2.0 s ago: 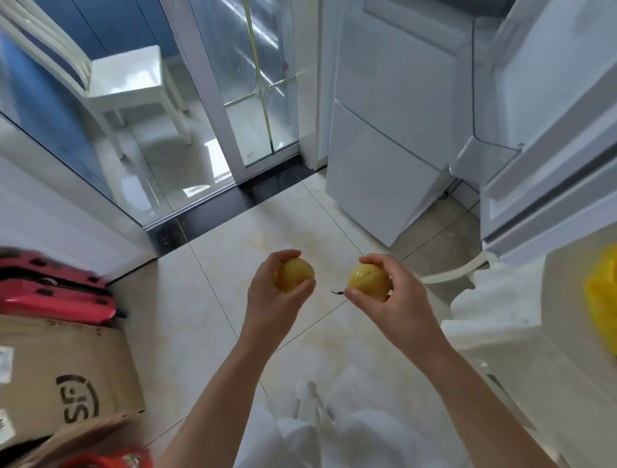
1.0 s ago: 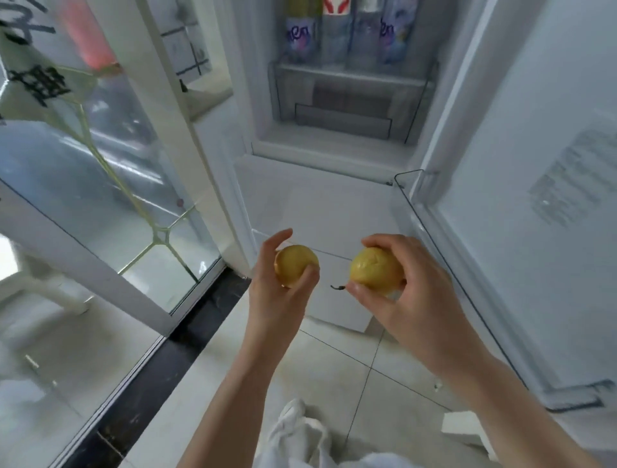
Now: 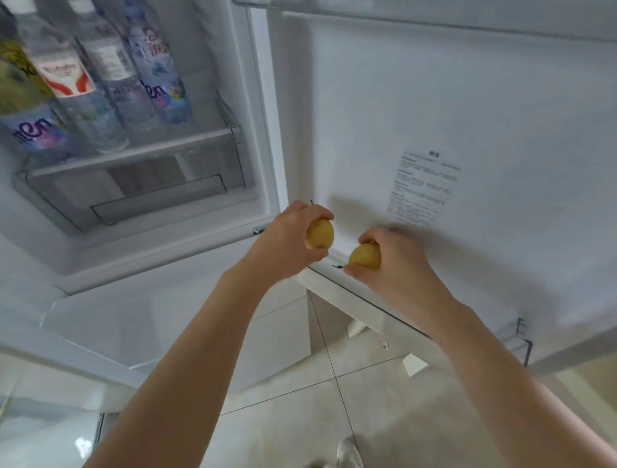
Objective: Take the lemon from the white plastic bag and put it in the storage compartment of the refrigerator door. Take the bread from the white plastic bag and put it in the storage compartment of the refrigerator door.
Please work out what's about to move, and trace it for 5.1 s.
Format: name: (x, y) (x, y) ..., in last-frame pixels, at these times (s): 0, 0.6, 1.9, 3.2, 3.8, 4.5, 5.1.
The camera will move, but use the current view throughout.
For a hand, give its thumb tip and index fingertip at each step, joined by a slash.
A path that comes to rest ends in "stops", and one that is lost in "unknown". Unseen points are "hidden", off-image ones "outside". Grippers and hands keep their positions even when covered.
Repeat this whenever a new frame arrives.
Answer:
yellow lemon: (319, 234) (318, 253) (346, 276) hidden hidden hidden hidden
yellow lemon: (365, 257) (341, 267) (360, 284) hidden hidden hidden hidden
left hand: (327, 251)/(332, 215) (318, 258)/(335, 237) (434, 407)/(447, 394) outside (578, 213)/(583, 210) (471, 156)/(465, 150) (418, 158)/(414, 142)
right hand: (342, 269)/(358, 241) (334, 278)/(335, 246) (470, 433)/(462, 411) outside (612, 204)/(603, 200) (513, 147)/(504, 145) (463, 153)/(446, 137)

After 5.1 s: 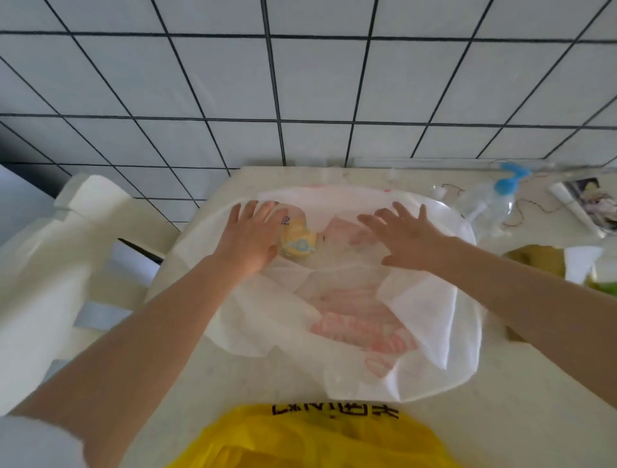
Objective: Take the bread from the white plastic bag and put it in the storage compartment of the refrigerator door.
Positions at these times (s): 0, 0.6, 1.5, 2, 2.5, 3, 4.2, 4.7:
bread bun in clear wrapper: (298, 240) (298, 240) (330, 283) (336, 293) (332, 296) (331, 295) hidden hidden
bread bun in clear wrapper: hidden hidden (442, 287) (425, 288) (424, 295) (407, 326) hidden hidden
white plastic bag: (342, 290) (347, 287) (369, 287) (364, 288) (351, 295) (351, 295) (351, 295) hidden
left hand: (274, 246)/(283, 207) (295, 265)/(293, 212) (329, 295)/(321, 256) (331, 318)/(323, 282) (336, 312)/(322, 273) (353, 314)/(314, 274) unknown
right hand: (383, 259)/(364, 210) (422, 249)/(405, 207) (487, 305)/(464, 277) (442, 290)/(436, 282) (445, 301)/(423, 267) (404, 369)/(419, 288) unknown

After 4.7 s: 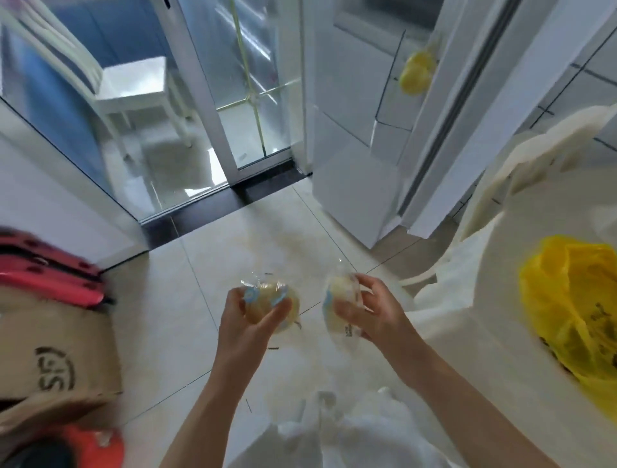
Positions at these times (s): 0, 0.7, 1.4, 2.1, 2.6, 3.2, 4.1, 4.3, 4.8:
bread bun in clear wrapper: (269, 303) (209, 153) (253, 31) outside outside outside outside outside outside
bread bun in clear wrapper: (342, 303) (257, 144) (296, 31) outside outside outside outside outside outside
left hand: (288, 302)/(266, 295) (219, 142)/(207, 141) (260, 26)/(255, 20) outside outside outside outside outside outside
right hand: (337, 310)/(344, 278) (246, 122)/(243, 130) (285, 12)/(297, 11) outside outside outside outside outside outside

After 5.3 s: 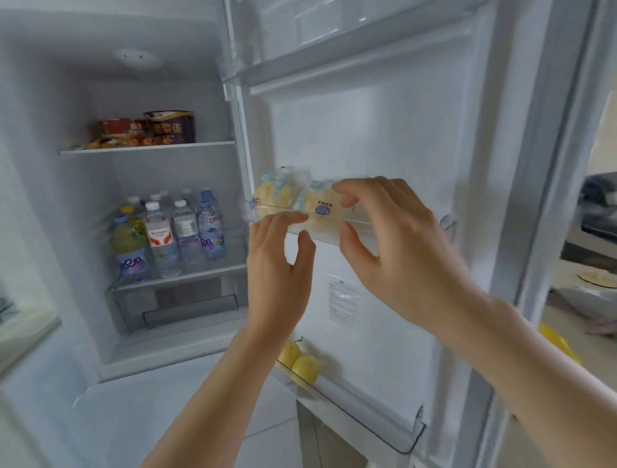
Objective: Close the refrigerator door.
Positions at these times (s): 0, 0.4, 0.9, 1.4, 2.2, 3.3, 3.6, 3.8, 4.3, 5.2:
white refrigerator door: (376, 232) (376, 232) (383, 254) (378, 261) (270, 284) (155, 273) (149, 259) (155, 257) (173, 242) (184, 239)
left hand: (303, 232)/(309, 216) (417, 318)/(415, 295) (559, 338)/(494, 301) (579, 356)/(503, 314) outside/(295, 451) outside outside outside (1, 303)/(11, 292) (24, 297)/(26, 286)
right hand: (344, 222)/(340, 190) (498, 282)/(474, 246) (573, 253)/(577, 215) (563, 260)/(552, 231) (368, 404)/(379, 307) outside outside (15, 324)/outside (44, 296)/(24, 263) (74, 289)/(35, 263)

